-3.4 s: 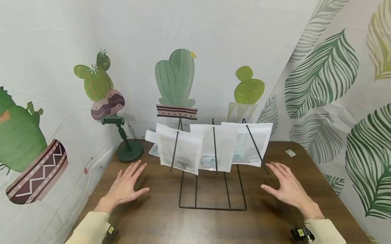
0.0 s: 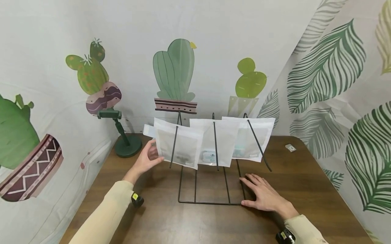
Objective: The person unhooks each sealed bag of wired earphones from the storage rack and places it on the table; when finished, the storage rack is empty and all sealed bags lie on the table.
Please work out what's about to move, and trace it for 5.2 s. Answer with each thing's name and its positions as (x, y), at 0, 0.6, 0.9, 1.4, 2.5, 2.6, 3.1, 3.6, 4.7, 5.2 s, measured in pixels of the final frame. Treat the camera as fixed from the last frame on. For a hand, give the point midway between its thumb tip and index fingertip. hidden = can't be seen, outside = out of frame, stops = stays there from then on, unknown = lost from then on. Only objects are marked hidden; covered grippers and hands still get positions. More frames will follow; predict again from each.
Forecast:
white sealed bag with white earphones: (178, 144) (176, 144) (177, 144) (177, 146) (175, 148) (175, 148) (176, 150) (175, 152) (174, 158) (172, 162)
left hand: (162, 150) (165, 152) (166, 155) (166, 157) (165, 160) (165, 161) (165, 164) (164, 165) (162, 171) (161, 174)

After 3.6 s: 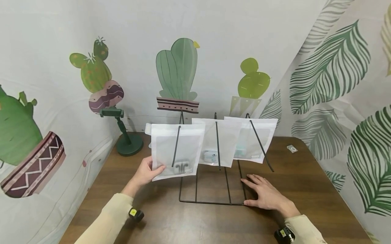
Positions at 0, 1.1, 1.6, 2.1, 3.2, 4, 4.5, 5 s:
white sealed bag with white earphones: (177, 151) (175, 157) (174, 161) (174, 164) (173, 173) (172, 178) (172, 181) (171, 183)
left hand: (166, 164) (164, 170) (163, 173) (162, 176) (161, 186) (160, 191) (160, 194) (159, 197)

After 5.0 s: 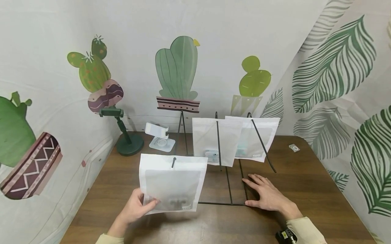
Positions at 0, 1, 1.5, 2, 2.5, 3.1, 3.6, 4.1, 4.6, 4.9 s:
white sealed bag with white earphones: (172, 184) (170, 189) (168, 191) (168, 195) (159, 196) (149, 197) (149, 190) (151, 186) (152, 182) (151, 180)
left hand: (159, 198) (157, 202) (156, 205) (154, 208) (146, 209) (138, 210) (137, 205) (139, 200) (139, 194) (139, 191)

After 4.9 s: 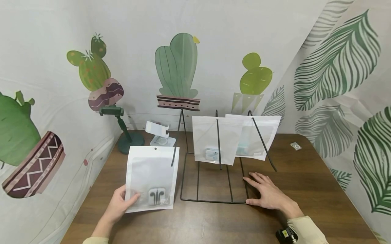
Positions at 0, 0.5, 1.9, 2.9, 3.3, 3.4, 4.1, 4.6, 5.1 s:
white sealed bag with white earphones: (152, 178) (153, 178) (156, 182) stops

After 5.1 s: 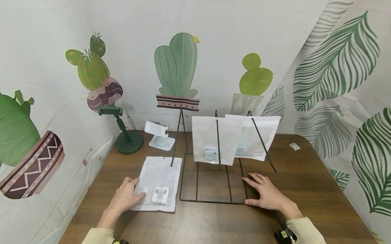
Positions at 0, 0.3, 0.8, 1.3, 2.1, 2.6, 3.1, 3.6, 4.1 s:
left hand: (141, 187) (141, 186) (148, 180) (157, 173) (174, 167) (181, 166) (187, 162) (191, 159) (194, 155)

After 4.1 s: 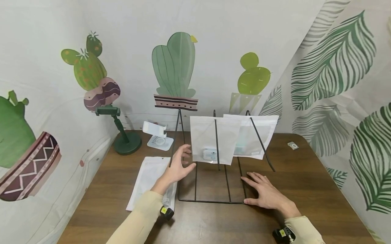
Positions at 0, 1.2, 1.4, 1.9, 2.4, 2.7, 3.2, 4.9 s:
white sealed bag with pale blue earphone case: (214, 140) (214, 140) (215, 141) (213, 141) (213, 142) (213, 143) (213, 149) (211, 160)
left hand: (193, 155) (200, 154) (200, 154) (202, 155) (201, 157) (200, 159) (199, 163) (196, 175)

